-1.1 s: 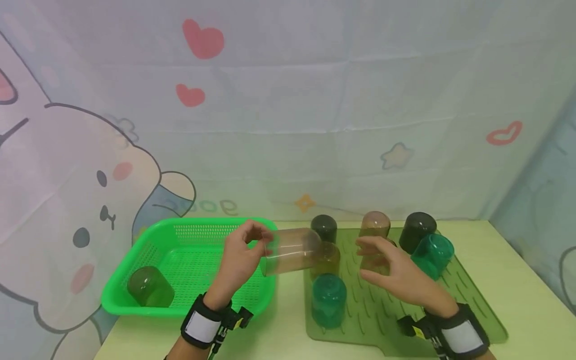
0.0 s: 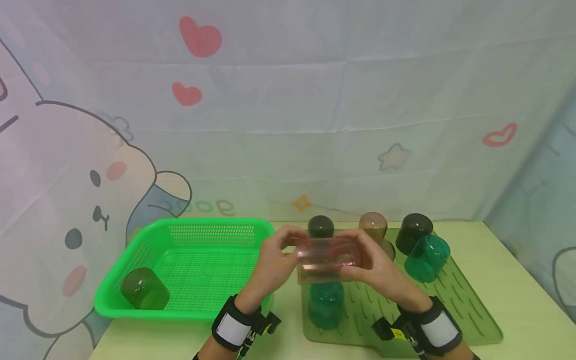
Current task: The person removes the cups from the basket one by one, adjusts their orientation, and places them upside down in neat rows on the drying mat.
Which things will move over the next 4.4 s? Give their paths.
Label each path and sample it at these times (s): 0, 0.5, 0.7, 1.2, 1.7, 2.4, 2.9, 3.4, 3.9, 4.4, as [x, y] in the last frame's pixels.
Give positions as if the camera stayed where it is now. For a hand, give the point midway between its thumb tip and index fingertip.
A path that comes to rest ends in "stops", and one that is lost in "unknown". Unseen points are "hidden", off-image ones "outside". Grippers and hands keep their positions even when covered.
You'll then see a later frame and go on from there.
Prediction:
translucent pinkish-brown cup: [328, 260] [356, 255] [372, 259] [392, 273] [393, 294] [389, 301] stops
left hand: [314, 236] [299, 246] [291, 249] [267, 251] [257, 255] [257, 257] [257, 257] [244, 255] [211, 257] unknown
right hand: [342, 244] [368, 238] [377, 241] [388, 259] [388, 278] [381, 283] [382, 279] [401, 258] [420, 247] [424, 247]

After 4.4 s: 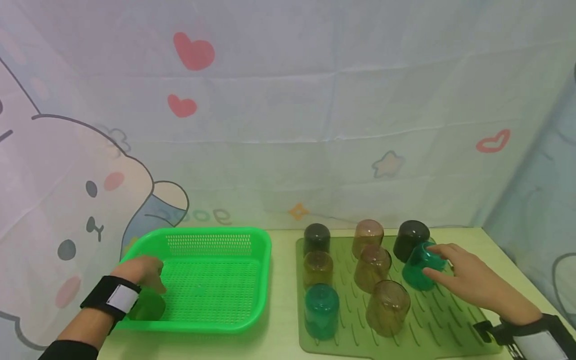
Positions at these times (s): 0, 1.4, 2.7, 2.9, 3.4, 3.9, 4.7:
translucent amber cup: hidden [171, 279] [222, 256] [231, 259] [267, 265] [300, 266] [313, 280]
right hand: [419, 254] [414, 254] [408, 252] [406, 253] [392, 254] [357, 260] [329, 271]

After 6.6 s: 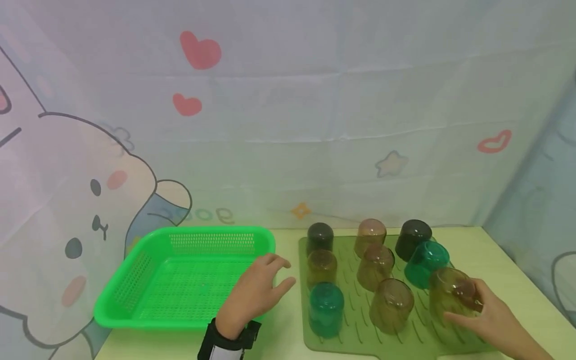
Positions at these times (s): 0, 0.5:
translucent amber cup: [452, 295] [445, 304]

